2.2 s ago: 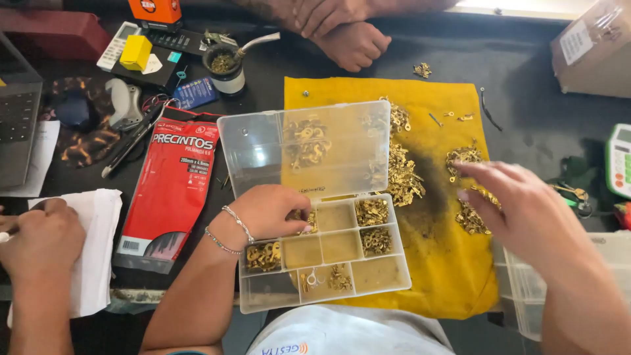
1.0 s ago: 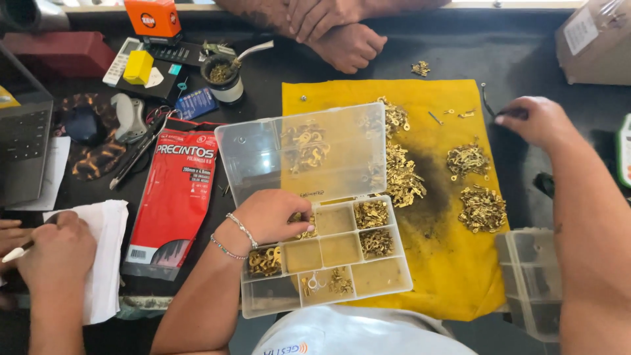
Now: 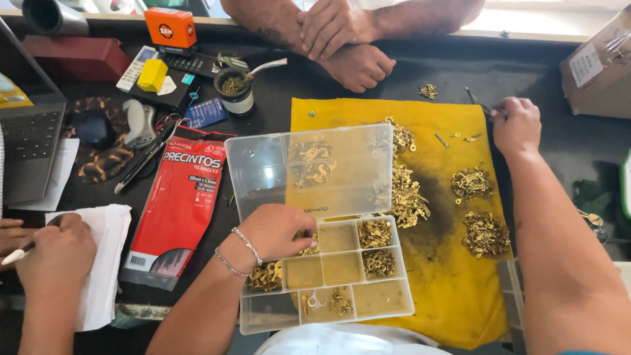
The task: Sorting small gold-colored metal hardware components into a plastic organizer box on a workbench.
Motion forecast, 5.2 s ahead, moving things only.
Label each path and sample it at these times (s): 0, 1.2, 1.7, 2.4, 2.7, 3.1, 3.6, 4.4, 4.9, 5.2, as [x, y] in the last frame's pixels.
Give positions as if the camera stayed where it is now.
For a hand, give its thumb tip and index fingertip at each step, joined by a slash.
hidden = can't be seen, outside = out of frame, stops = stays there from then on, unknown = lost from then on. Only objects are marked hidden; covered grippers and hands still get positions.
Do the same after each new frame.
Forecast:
right hand: [497, 111]/[499, 106] [489, 178]/[487, 172] [477, 190]/[478, 181] [488, 182]/[487, 177] [490, 190]/[491, 185] [493, 183]/[481, 177] [489, 183]/[487, 176] [494, 187]/[492, 183] [488, 188]/[488, 179] [489, 187]/[488, 178]

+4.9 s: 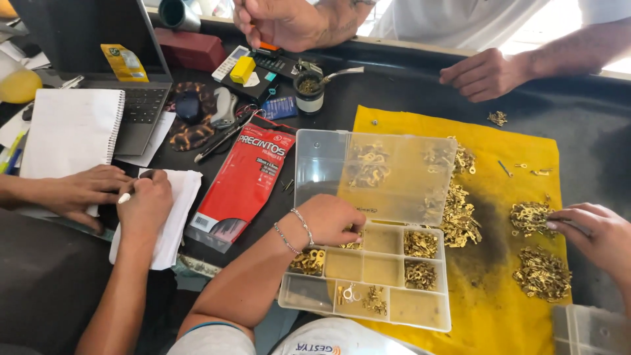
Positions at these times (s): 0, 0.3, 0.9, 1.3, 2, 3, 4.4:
gold ring terminal: hidden hidden hidden [560, 213] [591, 196] [595, 193] hidden
right hand: [550, 227]/[552, 217] [551, 226]/[552, 217] [554, 223]/[556, 212] [558, 219]/[561, 210] [578, 204]/[596, 203] [588, 194]/[604, 208] [543, 220]/[541, 211]

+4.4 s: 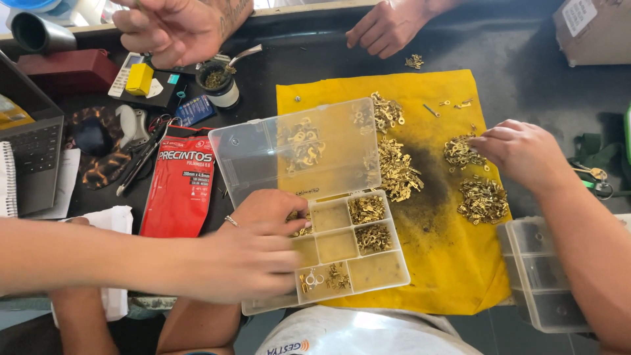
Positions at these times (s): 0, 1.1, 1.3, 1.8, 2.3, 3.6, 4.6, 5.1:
left hand: [310, 222]/[289, 223] [321, 229]/[328, 223] [284, 155]/[287, 152] [309, 220]/[299, 217] [306, 220]/[297, 218] [307, 220]/[298, 217] [355, 190]/[401, 177] [306, 219]/[296, 218]
right hand: [475, 152]/[472, 144] [479, 147]/[480, 142] [478, 147]/[479, 144] [480, 152]/[478, 145] [478, 154]/[478, 145] [463, 169]/[461, 144] [463, 167]/[455, 143] [482, 154]/[482, 140]

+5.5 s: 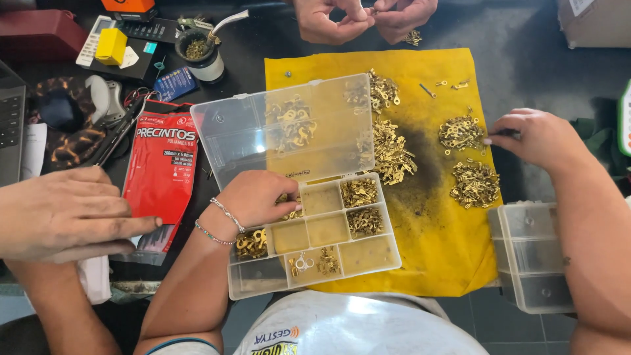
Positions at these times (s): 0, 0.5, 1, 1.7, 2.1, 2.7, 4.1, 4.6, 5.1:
right hand: [486, 142]/[495, 137] [491, 150]/[483, 149] [494, 131]/[491, 125] [485, 135]/[486, 127] [481, 132]/[484, 126] [485, 103]/[488, 99] [473, 117]/[471, 107] [463, 133]/[460, 121] [468, 132]/[464, 119]

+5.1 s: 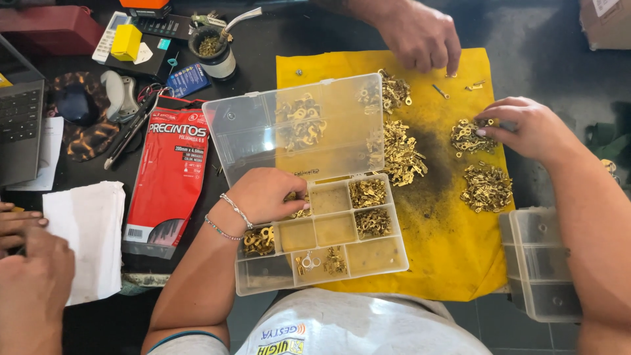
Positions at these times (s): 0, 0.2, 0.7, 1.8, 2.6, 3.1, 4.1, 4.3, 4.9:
gold ring terminal: hidden hidden [475, 124] [451, 76] stops
right hand: [480, 133]/[477, 120] [479, 127]/[472, 119] [474, 129]/[472, 122] [486, 73]/[482, 63] [478, 129]/[474, 119] [484, 119]/[474, 116] [468, 132]/[464, 125] [470, 130]/[466, 123] [472, 127]/[467, 124]

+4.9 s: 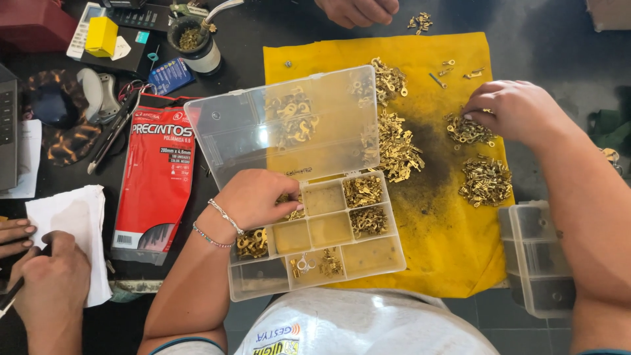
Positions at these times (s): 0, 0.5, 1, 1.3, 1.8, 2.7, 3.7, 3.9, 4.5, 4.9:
gold ring terminal: hidden hidden [464, 108] [467, 94] [454, 74] [454, 74] hidden hidden hidden hidden
gold ring terminal: hidden hidden hidden hidden hidden [460, 110] [455, 70] [458, 78] [441, 75] [455, 61]
right hand: [471, 117]/[465, 113] [470, 117]/[465, 114] [479, 113]/[471, 110] [480, 97]/[472, 91] [460, 102]/[454, 98] [462, 107]/[462, 101] [454, 62]/[457, 52] [456, 81]/[459, 70] [438, 75]/[446, 61] [453, 64]/[460, 53]

